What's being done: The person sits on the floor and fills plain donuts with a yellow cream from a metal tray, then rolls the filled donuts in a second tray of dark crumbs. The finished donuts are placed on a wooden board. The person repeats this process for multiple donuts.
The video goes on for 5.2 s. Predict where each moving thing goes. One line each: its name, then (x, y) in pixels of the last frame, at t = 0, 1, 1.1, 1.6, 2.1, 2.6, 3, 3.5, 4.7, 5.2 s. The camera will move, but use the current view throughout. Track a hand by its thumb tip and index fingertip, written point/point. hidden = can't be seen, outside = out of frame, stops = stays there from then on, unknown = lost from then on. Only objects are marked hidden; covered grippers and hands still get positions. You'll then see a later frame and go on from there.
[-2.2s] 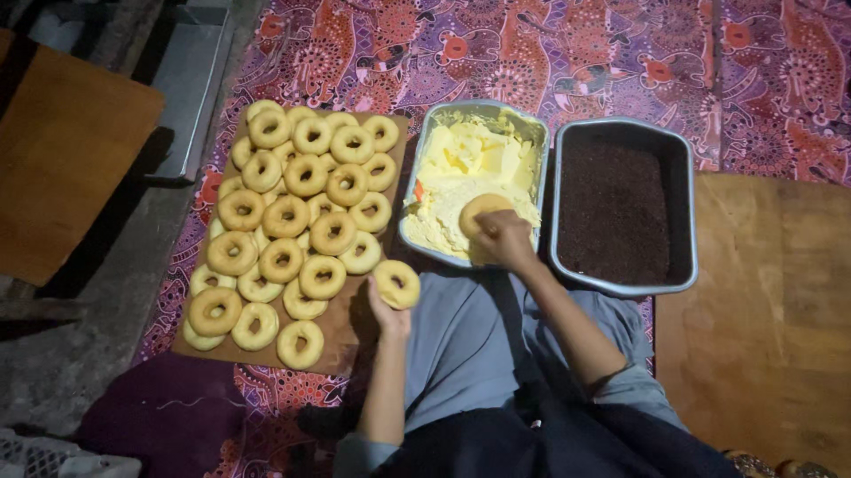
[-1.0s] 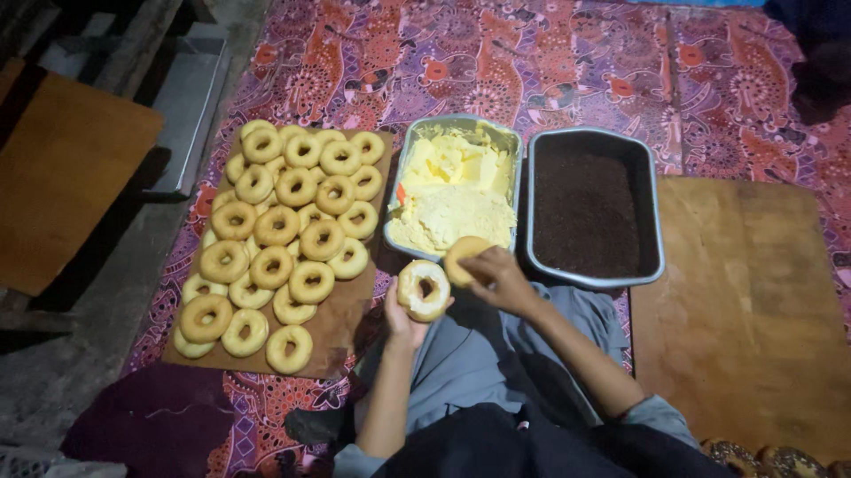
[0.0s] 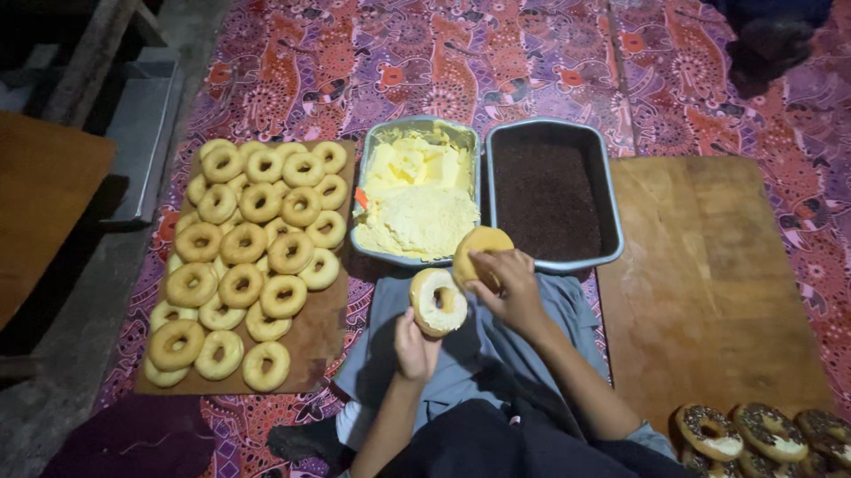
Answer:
ring donut: (481, 256) (493, 282) (487, 292) (512, 273) (466, 296) (545, 247) (572, 269) (653, 435) (676, 473) (674, 464)
ring donut: (437, 301) (433, 303) (433, 302) (430, 299) (441, 304) (470, 329) (467, 327) (471, 318) (473, 315) (466, 318)
left hand: (409, 308)/(430, 285) (402, 304)/(425, 283) (397, 299)/(425, 280) (394, 295)/(418, 278) (421, 298)/(446, 284) (444, 314)/(466, 309) (444, 314)/(467, 309) (447, 304)/(466, 301) stops
right hand: (463, 298)/(470, 262) (483, 320)/(466, 275) (481, 335)/(462, 286) (504, 306)/(508, 266) (468, 326)/(473, 289) (545, 256)/(547, 240) (596, 276)/(589, 261) (674, 452)/(671, 431) (640, 457)/outside (642, 446)/(718, 477)

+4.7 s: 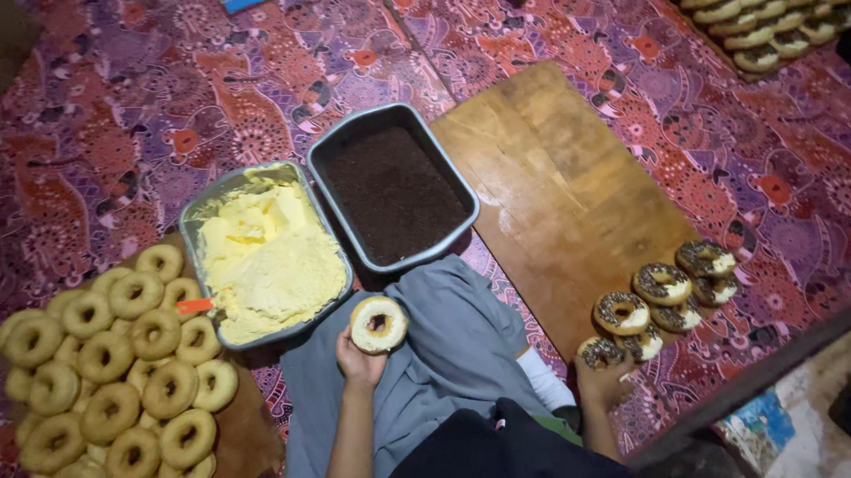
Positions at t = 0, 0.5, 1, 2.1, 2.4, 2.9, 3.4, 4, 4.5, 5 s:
ring donut: (378, 324) (373, 331) (417, 356) (454, 248) (549, 304) (426, 215) (446, 241) (584, 327) (589, 328) (592, 330)
left hand: (348, 327)/(365, 312) (344, 332)/(362, 316) (392, 332)/(410, 325) (339, 342)/(370, 331) (343, 333)/(373, 324) (344, 338)/(376, 329) (340, 345)/(371, 333) (339, 334)/(369, 319) stops
right hand: (572, 358)/(632, 352) (570, 349)/(631, 340) (461, 310)/(441, 313) (484, 242)/(468, 229) (571, 305)/(558, 289) (434, 223)/(429, 208) (474, 227)/(459, 218) (602, 336)/(613, 326) (605, 334)/(615, 327) (630, 341)/(634, 332)

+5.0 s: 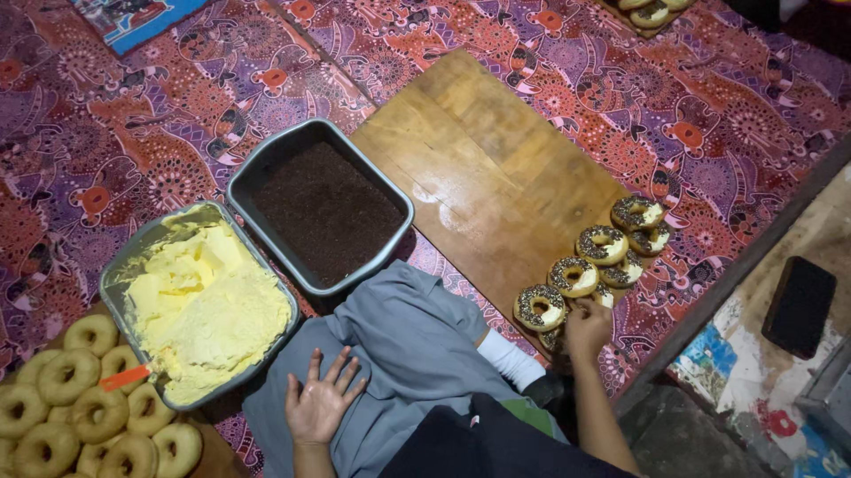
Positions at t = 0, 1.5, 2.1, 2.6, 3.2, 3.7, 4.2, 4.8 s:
ring donut: (540, 308) (539, 308) (511, 305) stops
left hand: (289, 374)/(319, 351) (291, 375)/(320, 350) (289, 380)/(317, 355) (289, 383)/(318, 358) (275, 429)/(289, 400) outside outside outside
right hand: (579, 308)/(582, 299) (531, 329)/(560, 286) (613, 296)/(630, 299) (606, 284)/(611, 301) (552, 270)/(582, 266) (428, 255)/(442, 248) (435, 261)/(450, 245) (405, 274)/(420, 256)

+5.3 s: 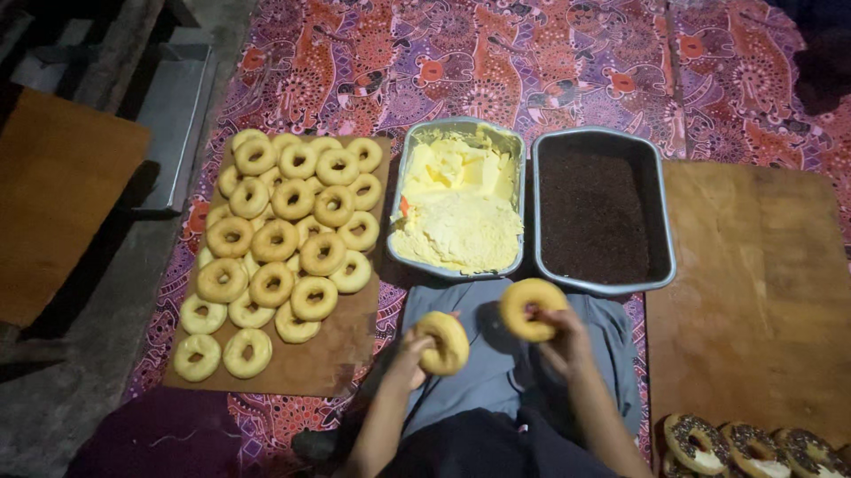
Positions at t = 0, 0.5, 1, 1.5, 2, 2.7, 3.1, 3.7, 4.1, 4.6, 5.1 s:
golden-brown ring donut: (533, 309) (573, 306) (424, 255) (419, 270) (417, 290) (483, 295) (509, 286) (543, 263) (581, 220) (585, 246) (699, 390)
pale ring donut: (441, 343) (451, 330) (399, 305) (406, 299) (407, 306) (461, 297) (475, 294) (489, 300) (463, 313) (465, 323) (465, 309)
left hand: (439, 339)/(445, 315) (446, 329)/(445, 299) (370, 302)/(389, 290) (377, 294)/(399, 278) (386, 289)/(413, 275) (439, 284)/(460, 271) (453, 291)/(470, 274) (457, 284)/(483, 273) (432, 300)/(457, 293) (435, 309)/(458, 308) (434, 295)/(457, 293)
right hand: (547, 313)/(536, 299) (605, 300)/(587, 287) (424, 277)/(417, 250) (428, 295)/(420, 272) (437, 304)/(426, 283) (494, 332)/(495, 294) (500, 307)/(513, 279) (512, 301)/(526, 266) (561, 237)/(570, 218) (593, 257)/(587, 239) (708, 411)/(721, 400)

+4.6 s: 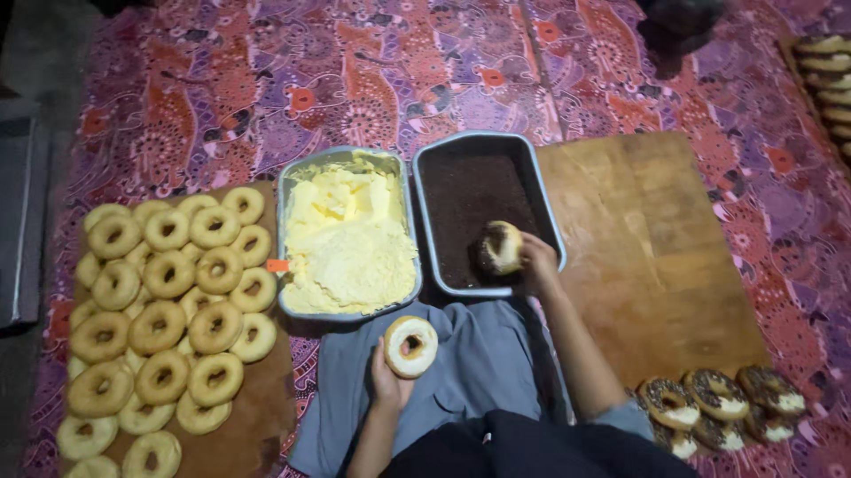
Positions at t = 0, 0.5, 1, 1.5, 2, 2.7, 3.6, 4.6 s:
golden-brown ring donut: (500, 248) (635, 355) (614, 369) (627, 399) stops
pale ring donut: (410, 347) (418, 334) (442, 346) (513, 245) (496, 246) (609, 343) (623, 357) (608, 386)
golden-brown ring donut: (162, 377) (162, 377) (162, 377) (162, 377) (162, 377) (162, 377) (162, 377) (186, 377)
golden ring donut: (215, 378) (215, 378) (215, 378) (215, 378) (215, 378) (215, 378) (215, 378) (196, 378)
left hand: (378, 339)/(401, 332) (373, 325)/(396, 317) (398, 328)/(425, 323) (411, 337)/(434, 335) (419, 335)/(433, 332) (420, 324)/(434, 320) (408, 337)/(422, 331) (209, 368)/(167, 403)
right hand: (517, 250)/(508, 233) (649, 368)/(658, 353) (623, 363)/(623, 355) (520, 243)/(518, 231) (514, 246)/(504, 234) (614, 339)/(620, 330) (585, 372)/(636, 343) (559, 310)/(591, 289)

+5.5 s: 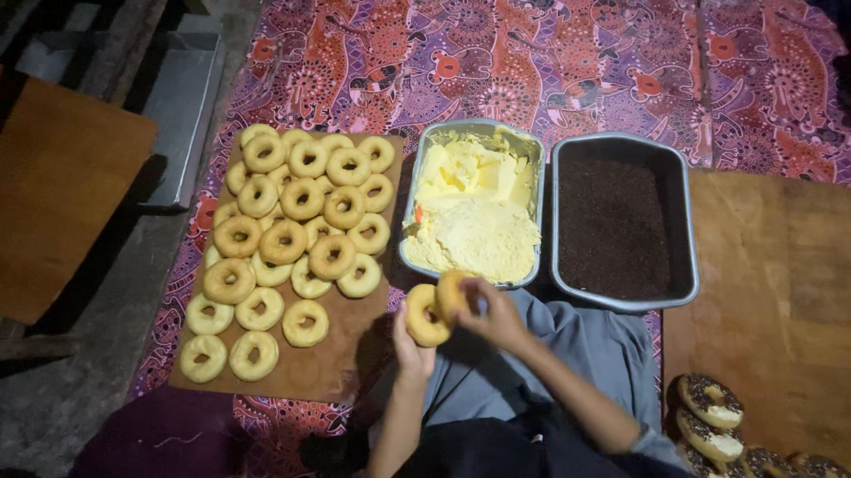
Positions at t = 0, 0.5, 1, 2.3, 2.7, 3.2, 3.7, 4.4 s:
golden-brown ring donut: (456, 296) (452, 257) (472, 257) (494, 280) (573, 256) (673, 323) (670, 363) (682, 367)
golden ring donut: (427, 315) (431, 308) (437, 297) (457, 279) (486, 328) (484, 316) (494, 318) (579, 254)
left hand: (399, 306)/(416, 299) (398, 296)/(421, 286) (408, 294)/(430, 279) (422, 276)/(447, 265) (451, 315)/(476, 310) (448, 303)/(475, 298) (459, 302)/(488, 302) (416, 299)/(439, 296)
right hand: (456, 312)/(463, 284) (454, 283)/(450, 262) (454, 285)/(457, 262) (507, 312)/(501, 278) (568, 267)/(572, 249) (703, 334)/(690, 322) (685, 367)/(695, 362) (577, 258)/(582, 246)

